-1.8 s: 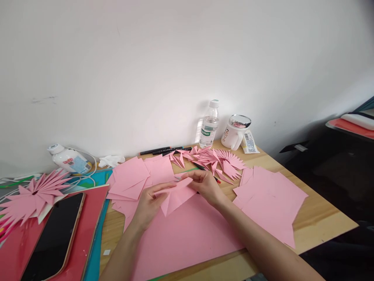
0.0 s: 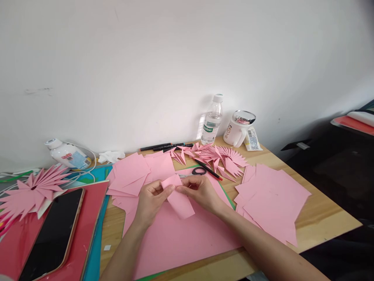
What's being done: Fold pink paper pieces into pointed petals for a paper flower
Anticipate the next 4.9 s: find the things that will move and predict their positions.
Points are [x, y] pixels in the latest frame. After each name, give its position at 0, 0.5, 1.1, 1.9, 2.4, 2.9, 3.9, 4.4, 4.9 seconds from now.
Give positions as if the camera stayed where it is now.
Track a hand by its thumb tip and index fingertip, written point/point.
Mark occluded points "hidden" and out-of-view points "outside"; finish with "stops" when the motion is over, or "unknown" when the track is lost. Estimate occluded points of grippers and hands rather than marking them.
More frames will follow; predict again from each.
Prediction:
small creased pink paper sheet: [178, 196] [179, 200] [179, 206] [175, 187] [175, 185] [175, 184] [175, 183] [175, 184] [177, 193]
left hand: [175, 187]/[171, 193] [176, 188]/[175, 185] [176, 190]/[175, 195] [164, 180]/[162, 182] [164, 179]/[161, 181] [163, 179]/[161, 181] [166, 180]/[163, 180] [168, 182]/[166, 180] [172, 191]/[170, 192]
right hand: [177, 187]/[185, 196] [176, 193]/[182, 199] [175, 197]/[188, 205] [182, 186]/[182, 183] unknown

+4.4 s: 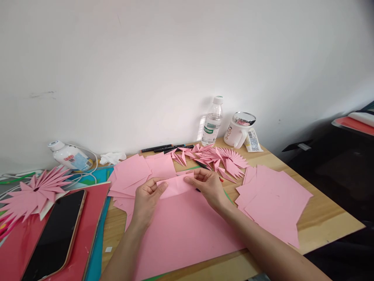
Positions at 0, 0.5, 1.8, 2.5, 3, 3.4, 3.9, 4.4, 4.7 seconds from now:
small creased pink paper sheet: [176, 186] [178, 194] [176, 203] [184, 204] [180, 204] [178, 204] [167, 169] [175, 174] [175, 175]
left hand: [170, 183]/[167, 181] [173, 192]/[171, 193] [173, 213]/[175, 217] [178, 217]/[172, 217] [161, 219]/[158, 214] [161, 221]/[165, 206] [151, 186]/[167, 176] [166, 177]/[176, 172] [169, 178]/[175, 170]
right hand: [186, 178]/[187, 177] [187, 188]/[185, 184] [182, 214]/[182, 214] [202, 217]/[202, 218] [208, 215]/[208, 219] [197, 198]/[189, 195] [190, 176]/[185, 181] [185, 180]/[180, 183] [184, 182]/[178, 184]

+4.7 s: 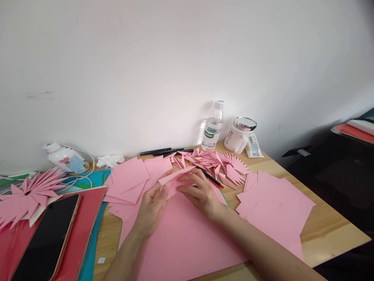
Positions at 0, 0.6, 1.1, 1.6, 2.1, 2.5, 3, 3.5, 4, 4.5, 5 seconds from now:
small creased pink paper sheet: [175, 181] [171, 175] [173, 176] [173, 174] [173, 172] [171, 173] [172, 177] stops
left hand: [168, 185]/[174, 176] [178, 204]/[168, 171] [179, 202]/[174, 179] [176, 198]/[178, 190] [170, 189]/[167, 181] [173, 188]/[147, 168] [174, 189]/[165, 177] [174, 191]/[173, 192] [174, 191]/[172, 183] [174, 192]/[172, 187] [173, 187]/[172, 192]
right hand: [184, 188]/[177, 190] [184, 187]/[184, 186] [184, 190]/[182, 189] [184, 189]/[182, 186] [182, 188]/[183, 191] [181, 189]/[194, 184] [180, 191]/[188, 172] [179, 192]/[186, 179] [178, 192]/[186, 179] [178, 193]/[187, 178] [177, 195]/[189, 181]

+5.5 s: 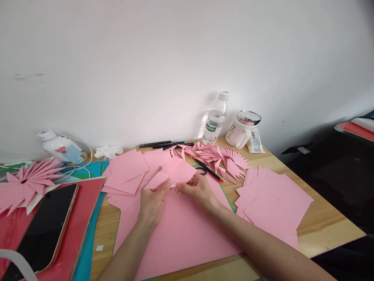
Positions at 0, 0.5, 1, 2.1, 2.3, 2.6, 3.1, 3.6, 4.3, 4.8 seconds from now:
small creased pink paper sheet: [170, 173] [175, 174] [169, 171] [175, 173] [183, 173] [179, 171] [170, 173] [174, 182] [170, 178] [174, 173]
left hand: [171, 181]/[169, 181] [174, 183]/[171, 177] [169, 180]/[161, 169] [174, 186]/[170, 177] [174, 185]/[166, 171] [177, 185]/[173, 173] [165, 177]/[165, 176] [167, 181]/[164, 177] [168, 181]/[162, 176] [173, 179]/[173, 178]
right hand: [176, 186]/[179, 177] [174, 188]/[177, 182] [177, 189]/[179, 174] [178, 185]/[182, 183] [181, 182]/[185, 182] [180, 182]/[181, 180] [185, 177]/[191, 175] [190, 174]/[182, 174] [174, 194]/[177, 193] [177, 185]/[181, 181]

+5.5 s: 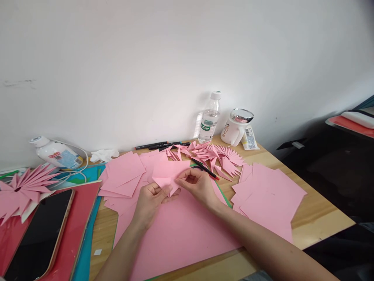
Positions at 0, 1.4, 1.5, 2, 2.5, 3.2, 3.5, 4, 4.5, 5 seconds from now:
small creased pink paper sheet: [171, 175] [171, 176] [171, 176] [163, 173] [162, 173] [162, 171] [161, 172] [161, 172] [162, 172] [167, 175]
left hand: [174, 189]/[173, 185] [176, 189]/[170, 196] [178, 190]/[175, 193] [173, 186]/[165, 199] [171, 185]/[172, 190] [170, 183]/[172, 188] [170, 183]/[173, 186] [172, 184]/[175, 182] [172, 185]/[172, 195] [175, 187]/[157, 208]
right hand: [176, 179]/[179, 183] [175, 183]/[176, 182] [175, 184]/[176, 182] [174, 185]/[186, 169] [169, 194]/[173, 176] [170, 194]/[172, 179] [170, 194]/[170, 179] [170, 197]/[167, 183] [168, 196]/[173, 181] [174, 188]/[175, 185]

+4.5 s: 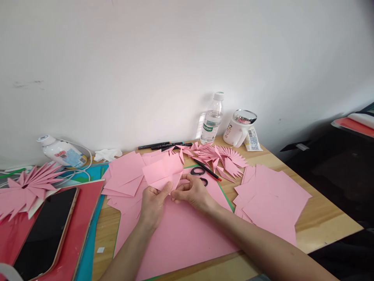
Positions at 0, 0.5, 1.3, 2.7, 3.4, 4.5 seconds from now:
small creased pink paper sheet: [164, 172] [169, 175] [159, 170] [165, 174] [174, 181] [178, 171]
left hand: [174, 184]/[174, 195] [178, 187]/[160, 207] [169, 180]/[169, 179] [173, 183]/[175, 191] [176, 186]/[176, 201] [176, 186]/[174, 183]
right hand: [171, 196]/[175, 181] [177, 187]/[178, 185] [184, 172]/[182, 175] [173, 186]/[177, 192] [187, 181]/[189, 183] [180, 179]/[184, 181]

